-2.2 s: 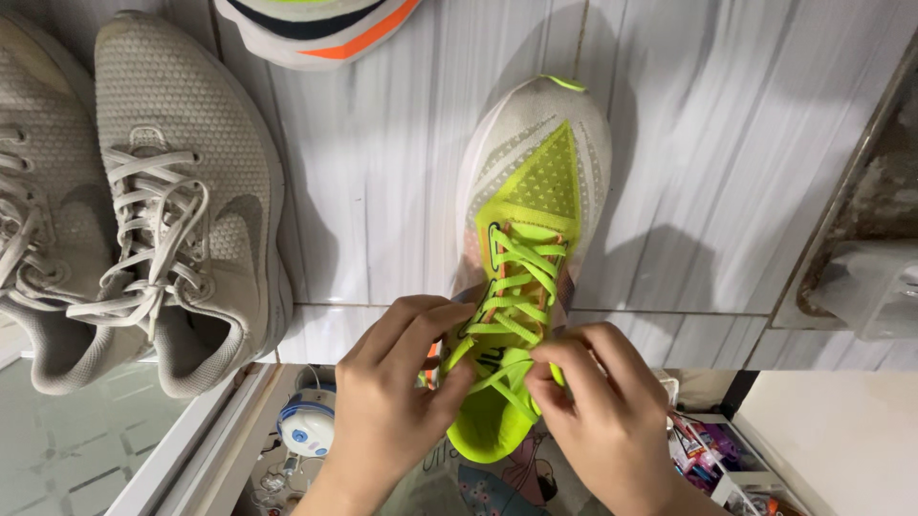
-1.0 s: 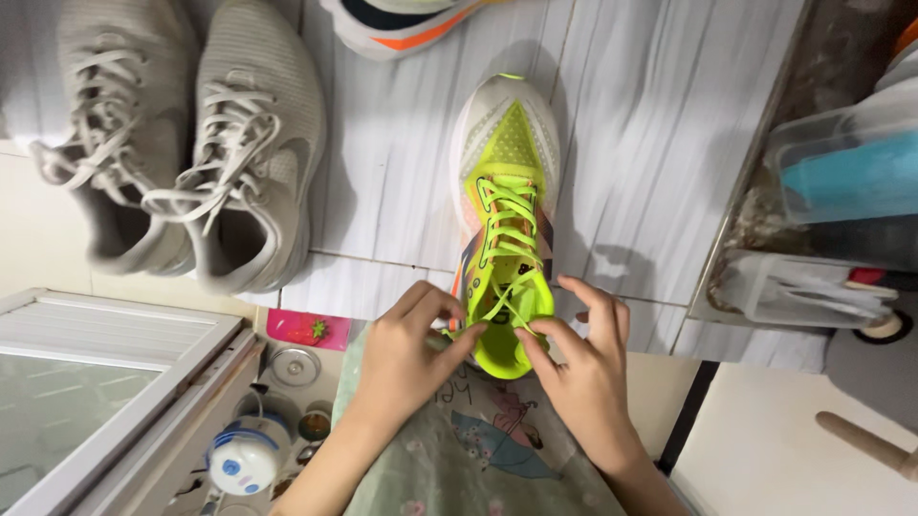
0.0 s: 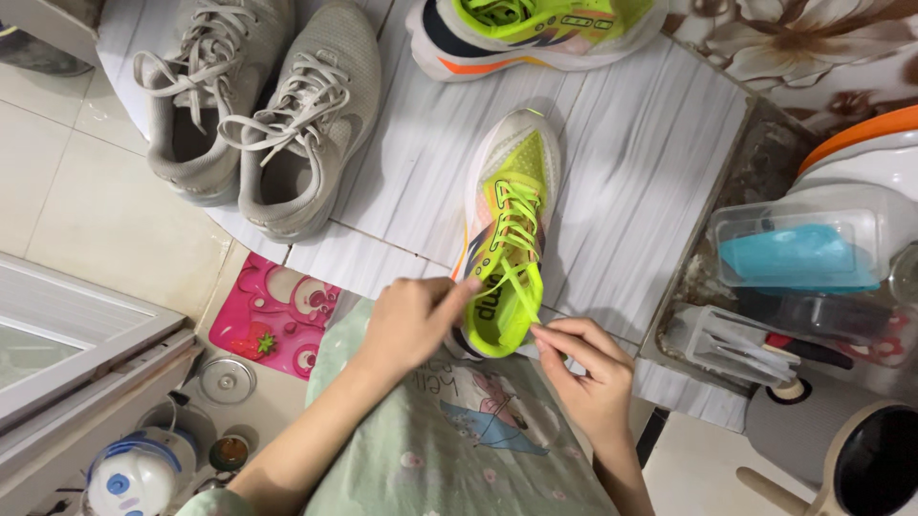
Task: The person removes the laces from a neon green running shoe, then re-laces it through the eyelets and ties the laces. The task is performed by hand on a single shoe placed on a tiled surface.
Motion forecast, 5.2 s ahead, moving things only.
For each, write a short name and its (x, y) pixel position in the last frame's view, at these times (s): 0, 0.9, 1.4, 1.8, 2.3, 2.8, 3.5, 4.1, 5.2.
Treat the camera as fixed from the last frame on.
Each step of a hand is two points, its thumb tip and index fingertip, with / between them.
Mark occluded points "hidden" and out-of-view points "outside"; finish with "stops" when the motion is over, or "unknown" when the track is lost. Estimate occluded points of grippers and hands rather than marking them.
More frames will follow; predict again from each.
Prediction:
neon green shoelace: (511, 255) (508, 258) (509, 258) (507, 257) (521, 267) (522, 268) (527, 284) (537, 276) (523, 247)
left hand: (477, 285)/(458, 308) (464, 279)/(461, 272) (445, 292)/(439, 256) (474, 275)/(482, 238) (530, 340)/(507, 318) (628, 329)/(637, 326) (539, 350)/(525, 348) (579, 355)/(577, 347) (529, 306)/(522, 260)
right hand: (542, 341)/(539, 325) (603, 336)/(596, 314) (568, 354)/(569, 351) (601, 395)/(594, 390) (665, 469)/(649, 454) (601, 428)/(589, 417) (701, 467)/(698, 461) (614, 317)/(615, 304) (542, 277)/(550, 268)

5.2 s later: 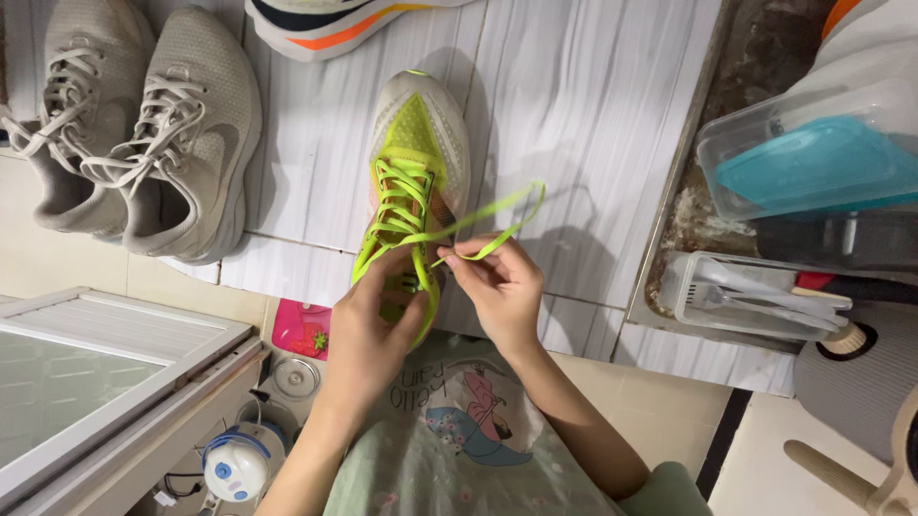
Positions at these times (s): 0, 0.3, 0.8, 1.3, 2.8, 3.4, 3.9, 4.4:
neon green running shoe: (410, 204) (415, 201) (413, 202) (414, 205) (415, 215) (421, 222) (419, 219) (414, 217)
neon green shoelace: (423, 229) (428, 230) (421, 231) (419, 243) (403, 251) (403, 259) (399, 254) (404, 241)
left hand: (423, 298)/(407, 248) (416, 295)/(407, 250) (421, 283)/(407, 248) (418, 280)/(406, 246) (407, 309)/(396, 282) (318, 378)/(321, 368) (295, 326)/(296, 303) (371, 274)/(369, 254)
right hand: (454, 259)/(460, 247) (444, 265)/(446, 253) (441, 264)/(445, 249) (444, 272)/(444, 272) (434, 305)/(449, 264) (439, 302)/(459, 258) (439, 302)/(452, 255) (451, 282)/(453, 259)

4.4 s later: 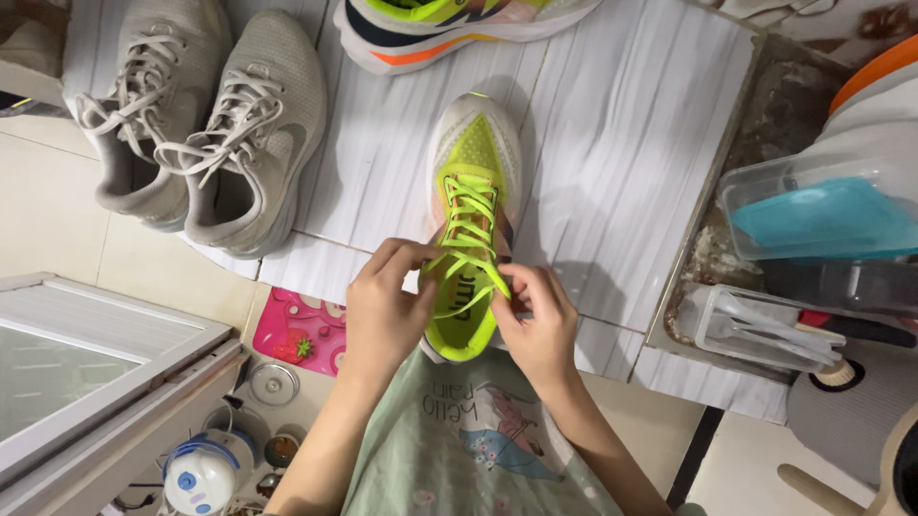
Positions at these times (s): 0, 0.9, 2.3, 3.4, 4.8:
neon green running shoe: (469, 226) (464, 224) (406, 230) (406, 230) (408, 216)
neon green shoelace: (466, 247) (445, 248) (363, 267) (341, 241) (405, 234)
left hand: (432, 275)/(433, 255) (407, 276)/(402, 268) (195, 326)/(175, 307) (222, 278)/(241, 285) (388, 260)/(392, 252)
right hand: (498, 289)/(505, 268) (497, 289)/(505, 265) (264, 293)/(263, 285) (250, 310)/(255, 290) (410, 277)/(416, 262)

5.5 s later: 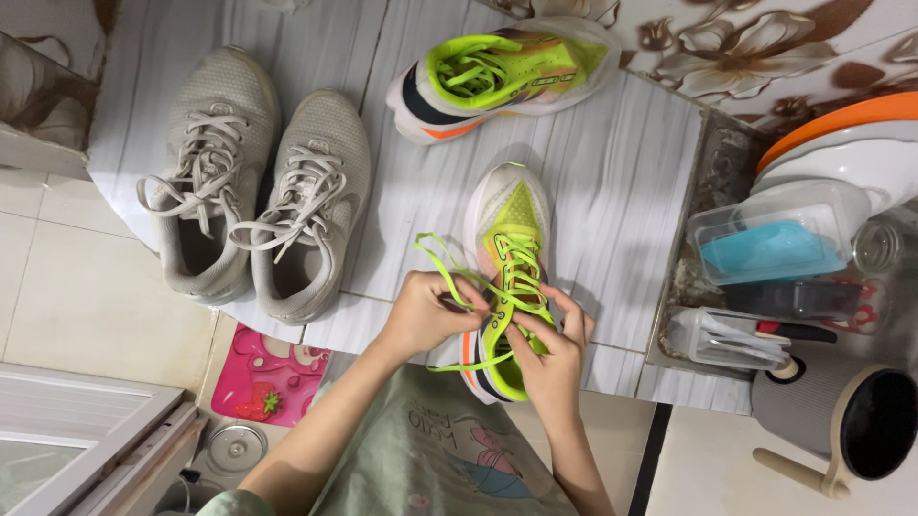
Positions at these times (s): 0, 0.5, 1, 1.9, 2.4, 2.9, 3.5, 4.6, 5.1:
neon green shoelace: (502, 290) (507, 284) (511, 285) (523, 287) (527, 301) (538, 291) (533, 294) (521, 305) (542, 291)
left hand: (480, 316)/(481, 307) (488, 322)/(493, 311) (500, 333)/(479, 309) (504, 328)/(473, 324) (499, 323)/(476, 320) (522, 320)/(520, 295) (508, 339)/(499, 336) (456, 299)/(442, 290) (564, 333)/(557, 320)
right hand: (509, 331)/(515, 313) (510, 331)/(515, 313) (527, 343)/(534, 336) (519, 326)/(528, 317) (597, 402)/(601, 399) (558, 331)/(566, 314) (563, 337)/(570, 330) (599, 354)/(592, 347) (634, 375)/(625, 372)

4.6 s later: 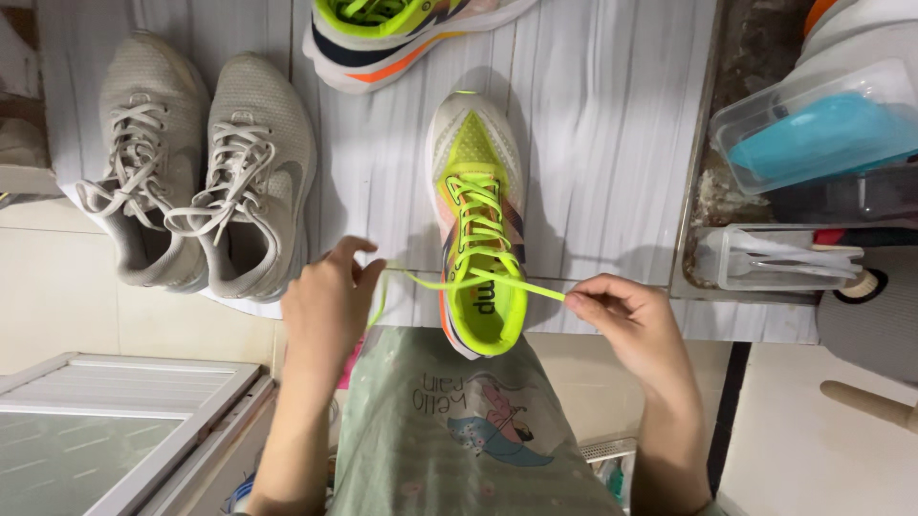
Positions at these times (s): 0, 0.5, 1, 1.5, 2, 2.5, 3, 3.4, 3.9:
neon green shoelace: (480, 258) (489, 240) (502, 251) (508, 239) (502, 211) (508, 213) (508, 215) (506, 214) (502, 220)
left hand: (389, 261)/(378, 253) (510, 286)/(500, 272) (574, 293)/(596, 299) (500, 245)/(510, 240) (525, 286)/(498, 266) (512, 285)/(499, 266) (516, 279)/(497, 262) (517, 280)/(498, 263) (505, 292)/(483, 264)
right hand: (574, 305)/(568, 297) (617, 325)/(609, 322) (654, 338)/(645, 329) (645, 344)/(640, 341) (538, 272)/(536, 261) (537, 270)/(540, 259) (539, 270)/(544, 259) (536, 269)/(540, 258) (520, 300)/(526, 250)

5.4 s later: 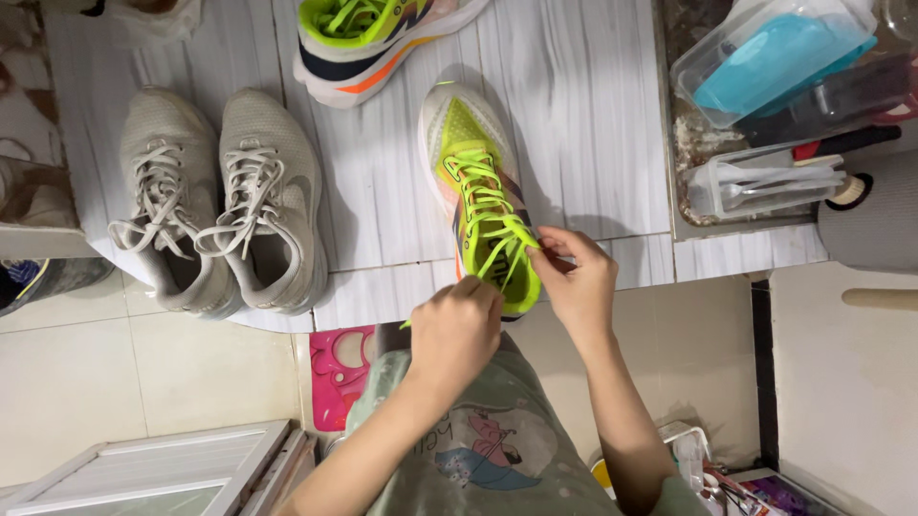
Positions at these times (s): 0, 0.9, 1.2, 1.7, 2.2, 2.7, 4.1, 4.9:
neon green shoelace: (492, 222) (495, 228) (490, 232) (470, 238) (457, 245) (476, 253) (461, 234) (465, 221)
left hand: (494, 298)/(486, 307) (485, 286)/(476, 292) (478, 308)/(476, 316) (390, 310)/(411, 321) (362, 357)/(358, 340) (444, 303)/(442, 312) (438, 315)/(446, 302) (442, 261)/(441, 251)
right hand: (534, 248)/(542, 226) (527, 260)/(525, 239) (499, 272)/(495, 258) (433, 332)/(430, 309) (426, 298)/(415, 294) (417, 353)/(415, 349) (473, 304)/(474, 285) (485, 246)/(482, 233)

